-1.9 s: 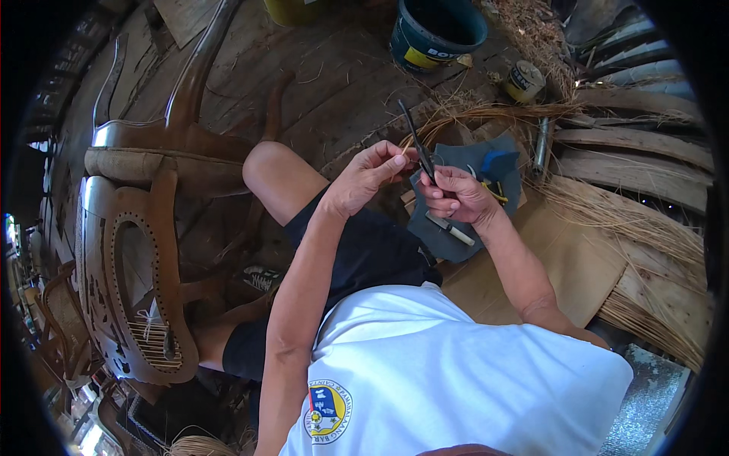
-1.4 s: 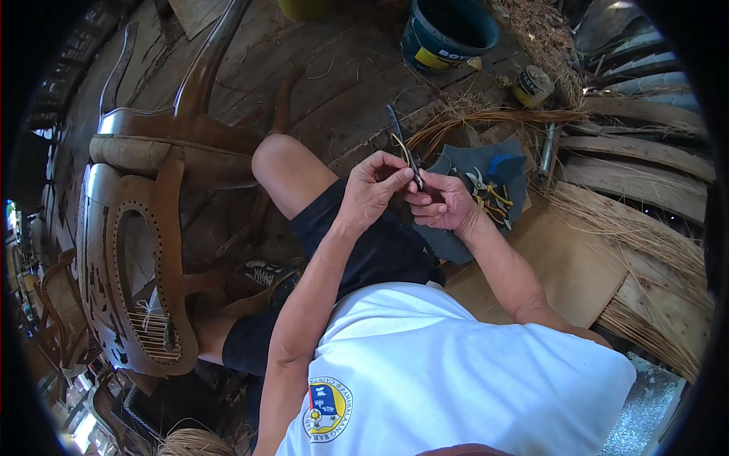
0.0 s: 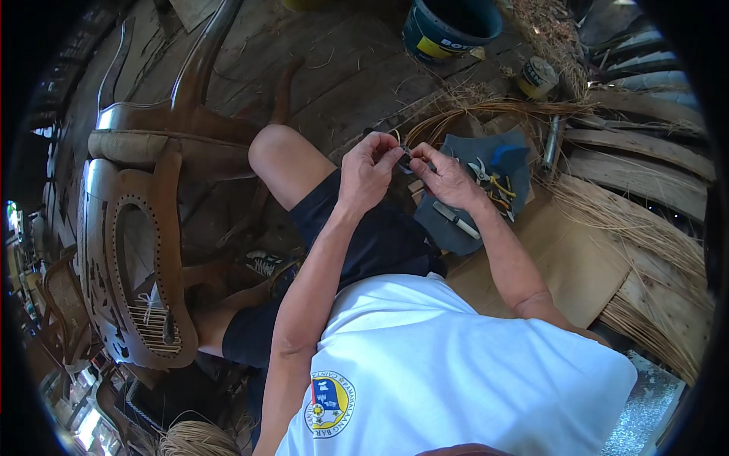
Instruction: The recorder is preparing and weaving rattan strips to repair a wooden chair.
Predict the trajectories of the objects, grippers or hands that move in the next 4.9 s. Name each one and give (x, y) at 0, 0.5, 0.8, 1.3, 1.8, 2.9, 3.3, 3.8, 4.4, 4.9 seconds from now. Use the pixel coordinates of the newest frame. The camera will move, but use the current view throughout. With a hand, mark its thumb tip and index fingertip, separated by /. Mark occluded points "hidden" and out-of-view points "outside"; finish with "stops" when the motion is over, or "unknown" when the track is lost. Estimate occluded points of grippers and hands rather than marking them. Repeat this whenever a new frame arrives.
black metal hand tool: (401, 157) (427, 147) (404, 161) (401, 149) (381, 147) (385, 121) (387, 105) (342, 145) (366, 95) (336, 115)
long thin rattan strip: (396, 136) (363, 78) (393, 134) (405, 152) (404, 139) (366, 183) (349, 231) (368, 149) (335, 235) (168, 180)
left hand: (398, 150)/(396, 149) (360, 100)/(359, 95) (405, 148)/(400, 149) (402, 169)/(402, 169) (398, 177)/(398, 183) (340, 232)/(331, 244) (284, 344)/(265, 335) (359, 167)/(352, 181) (235, 393)/(228, 340) (364, 126)/(367, 141)
right hand: (410, 160)/(411, 158) (452, 138)/(445, 154) (427, 151)/(425, 160) (422, 152)/(426, 163) (402, 159)/(408, 168) (403, 117)/(408, 136) (409, 101)/(414, 120) (370, 131)/(381, 151) (390, 90)/(398, 105) (364, 106)/(379, 120)

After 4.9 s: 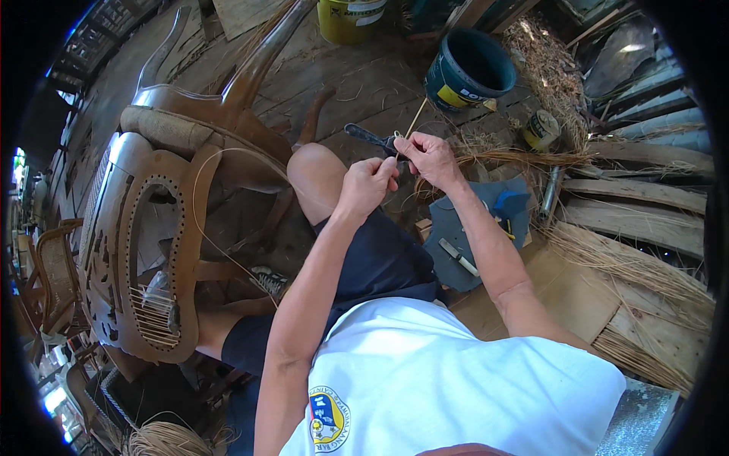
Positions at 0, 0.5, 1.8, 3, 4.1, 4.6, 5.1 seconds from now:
black metal hand tool: (380, 142) (434, 108) (458, 223) (456, 226) hidden hidden hidden
long thin rattan strip: (205, 171) (284, 169) (259, 292) (260, 297) (228, 340) (204, 340) (271, 273)
left hand: (396, 158)/(394, 172) (332, 285)/(329, 295) (248, 291)/(251, 285) (242, 292)/(245, 287) (190, 413)/(187, 409) outside (240, 363)/(239, 361)
right hand: (397, 141)/(407, 155) (436, 108)/(434, 122) (462, 233)/(462, 223) (534, 135)/(538, 138) (321, 218)/(326, 217) (363, 28)/(375, 26) (404, 75)/(407, 63)

